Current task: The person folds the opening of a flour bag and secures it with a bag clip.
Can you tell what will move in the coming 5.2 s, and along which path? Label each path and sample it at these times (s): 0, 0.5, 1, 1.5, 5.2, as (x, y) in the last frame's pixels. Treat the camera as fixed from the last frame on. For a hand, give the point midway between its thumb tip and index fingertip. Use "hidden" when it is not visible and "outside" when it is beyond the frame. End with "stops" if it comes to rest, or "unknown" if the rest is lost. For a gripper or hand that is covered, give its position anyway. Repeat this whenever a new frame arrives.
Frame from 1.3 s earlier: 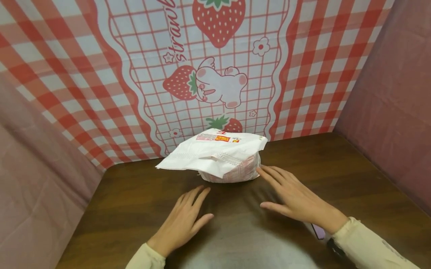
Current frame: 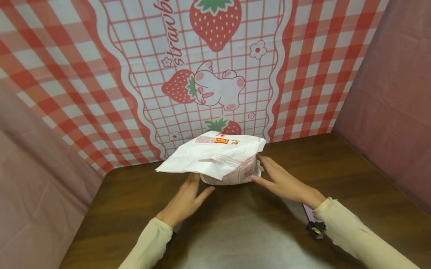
white flour bag with red print: (222, 158) (222, 158) (223, 158) (222, 157) (223, 194)
left hand: (213, 173) (217, 171) (222, 172) (223, 174) unknown
right hand: (258, 164) (258, 164) (254, 164) (253, 165) (264, 201)

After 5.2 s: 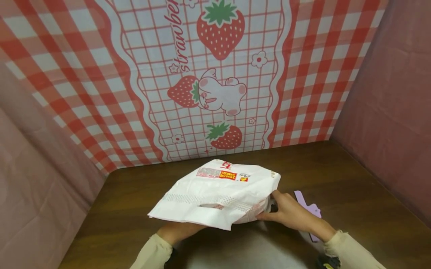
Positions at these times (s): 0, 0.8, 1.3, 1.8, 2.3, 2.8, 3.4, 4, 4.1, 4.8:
right hand: (263, 202) (268, 197) (276, 183) (273, 188) (275, 181) (276, 174) (281, 170) (286, 167) (286, 166) (276, 169)

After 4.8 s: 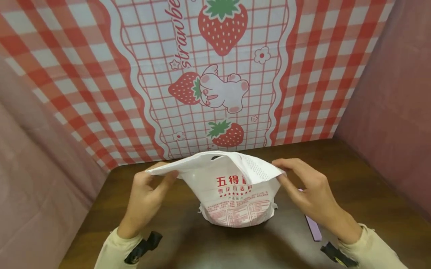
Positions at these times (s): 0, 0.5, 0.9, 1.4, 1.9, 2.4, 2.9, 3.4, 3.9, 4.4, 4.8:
white flour bag with red print: (230, 189) (232, 181) (230, 178) (231, 173) (230, 174) (233, 175) (234, 175) (239, 175) (236, 175) stops
left hand: (184, 169) (185, 157) (186, 148) (187, 144) (176, 139) (199, 152) (238, 140) (231, 139) (226, 137) (221, 137) (222, 137)

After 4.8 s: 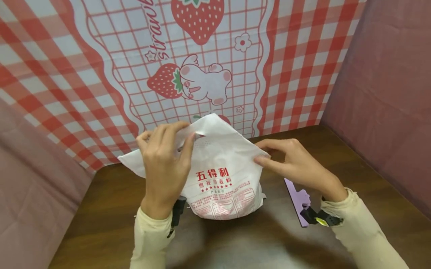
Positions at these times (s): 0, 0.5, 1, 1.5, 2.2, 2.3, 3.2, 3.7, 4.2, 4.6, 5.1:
white flour bag with red print: (213, 170) (217, 176) (217, 179) (215, 180) (214, 181) (214, 181) (215, 182) stops
left hand: (198, 130) (213, 138) (203, 149) (199, 154) (182, 154) (181, 156) (177, 150) (207, 159) (214, 162) (208, 161) (202, 154)
right hand: (257, 157) (252, 159) (254, 157) (255, 157) (256, 160) (256, 159) (256, 159) (249, 164) (249, 157) (247, 160) (247, 161)

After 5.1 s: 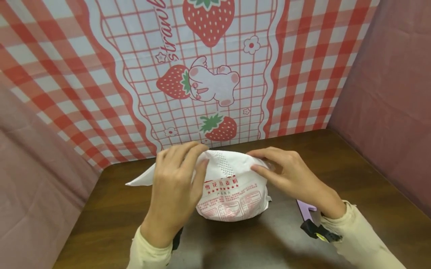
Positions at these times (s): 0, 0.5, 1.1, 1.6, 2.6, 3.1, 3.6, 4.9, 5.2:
left hand: (213, 154) (212, 158) (215, 160) (213, 168) (209, 170) (207, 175) (210, 172) stops
right hand: (255, 162) (254, 166) (253, 166) (227, 166) (222, 169) (224, 173) (230, 170) unknown

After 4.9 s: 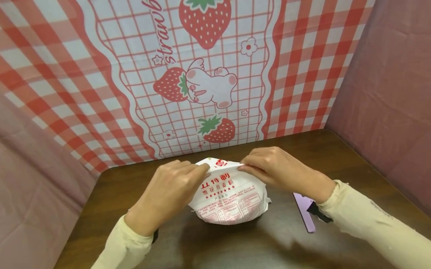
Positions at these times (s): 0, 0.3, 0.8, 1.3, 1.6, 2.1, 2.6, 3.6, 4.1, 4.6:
left hand: (208, 175) (208, 175) (208, 175) (210, 175) (210, 175) (199, 181) stops

